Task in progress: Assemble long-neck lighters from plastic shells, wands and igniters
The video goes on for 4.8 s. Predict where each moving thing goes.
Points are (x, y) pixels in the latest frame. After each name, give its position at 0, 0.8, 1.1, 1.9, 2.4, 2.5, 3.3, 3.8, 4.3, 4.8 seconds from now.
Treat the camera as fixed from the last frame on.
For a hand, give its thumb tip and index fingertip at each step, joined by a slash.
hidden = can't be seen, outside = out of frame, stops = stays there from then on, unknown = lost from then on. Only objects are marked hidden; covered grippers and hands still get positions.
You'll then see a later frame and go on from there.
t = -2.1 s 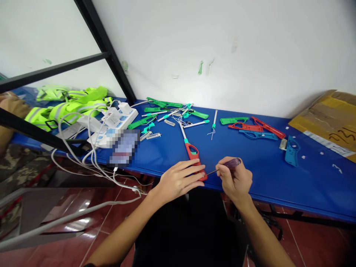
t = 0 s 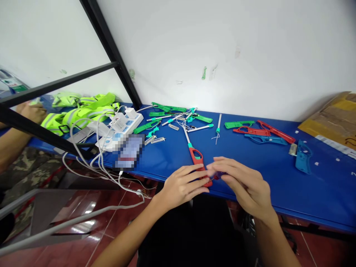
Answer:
red long-neck lighter: (196, 156) (196, 157) (196, 157) (195, 157) (195, 157) (195, 156) (194, 157) (194, 156) (193, 159) (193, 163)
purple-handled screwdriver: (216, 177) (216, 181) (216, 176) (216, 176) (214, 176) (215, 179) (219, 174) (218, 173) (248, 151) (232, 152)
left hand: (207, 191)/(210, 180) (207, 189)/(209, 180) (208, 190)/(210, 180) (208, 190)/(209, 180) (208, 190)/(209, 181) (208, 189)/(209, 181) (210, 190)/(209, 180) (209, 191)/(209, 180) (211, 201)/(211, 182) (212, 250)/(219, 245)
right hand: (218, 177)/(210, 164) (218, 184)/(207, 171) (220, 179)/(208, 167) (218, 177)/(207, 168) (220, 181)/(211, 172) (214, 185)/(213, 177) (223, 173)/(213, 166) (222, 172)/(213, 163) (249, 159)/(252, 146) (209, 172)/(209, 155)

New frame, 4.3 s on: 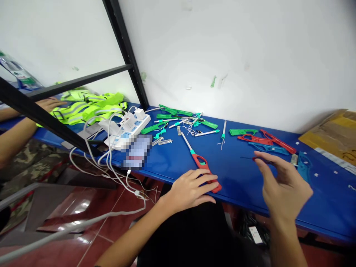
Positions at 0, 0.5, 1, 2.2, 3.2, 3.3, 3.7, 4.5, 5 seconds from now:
red long-neck lighter: (200, 162) (201, 167) (222, 159) (220, 157) (228, 162) (228, 162) (222, 162) (225, 161) (214, 164)
purple-handled screwdriver: (255, 158) (237, 159) stops
left hand: (218, 204)/(218, 186) (217, 253)/(225, 249) (207, 264)/(208, 266) (206, 246)/(207, 252) (203, 186)/(208, 194) (202, 167)/(206, 173) (205, 165)/(205, 169) (207, 168)/(207, 175) (204, 165)/(209, 169)
right hand: (257, 166)/(260, 154) (217, 177)/(217, 160) (226, 161)/(215, 162) (221, 165)/(216, 160) (237, 164)/(220, 168) (236, 162)/(221, 169) (224, 167)/(213, 169) (229, 163)/(220, 174) (218, 169)/(209, 175)

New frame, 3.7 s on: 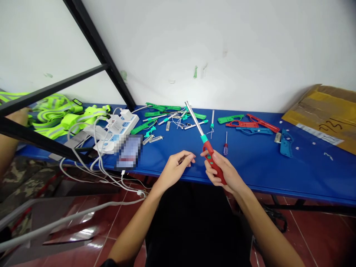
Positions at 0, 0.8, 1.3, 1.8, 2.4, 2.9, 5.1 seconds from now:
red long-neck lighter: (209, 150) (212, 148) (202, 153) (205, 150) (205, 151) (198, 157) hidden
left hand: (194, 154)/(195, 159) (196, 157)/(198, 164) (193, 155)/(199, 158) (196, 157)/(201, 161) (196, 158)/(202, 159) (194, 156)/(199, 153) (199, 165)/(204, 158)
right hand: (210, 153)/(202, 157) (215, 149)/(209, 161) (205, 157)/(199, 163) (209, 151)/(200, 155) (210, 151)/(202, 162) (203, 156)/(205, 166) unknown

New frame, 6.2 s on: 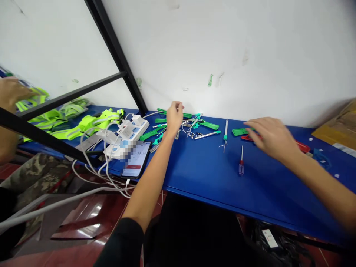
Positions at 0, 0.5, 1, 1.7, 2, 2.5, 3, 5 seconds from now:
green lighter shell half: (209, 125) (209, 125) (214, 123) (207, 119) (211, 125) (215, 130) (224, 147) (224, 147)
green lighter shell half: (242, 132) (242, 132) (242, 132) (242, 131) (241, 132) (253, 121) (246, 127) (247, 129)
left hand: (179, 105)/(183, 105) (205, 130)/(215, 127) (205, 130)/(210, 118) (213, 114)/(216, 122) (217, 123)/(212, 123) (221, 122)/(216, 127) (222, 138)/(222, 134) (194, 174)/(198, 164)
right hand: (250, 131)/(244, 127) (218, 128)/(211, 123) (219, 126)/(221, 125) (237, 128)/(236, 126) (241, 133)/(239, 130) (249, 126)/(251, 115) (246, 129)/(243, 118) (296, 243)/(301, 258)

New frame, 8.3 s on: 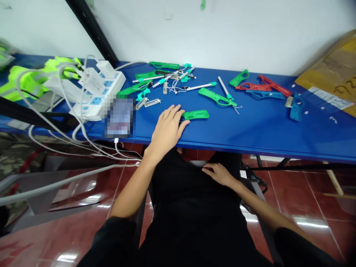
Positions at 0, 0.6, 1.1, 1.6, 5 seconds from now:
left hand: (189, 120)/(185, 112) (189, 121)/(185, 112) (188, 121)/(186, 112) (188, 121)/(186, 111) (179, 115)/(167, 97)

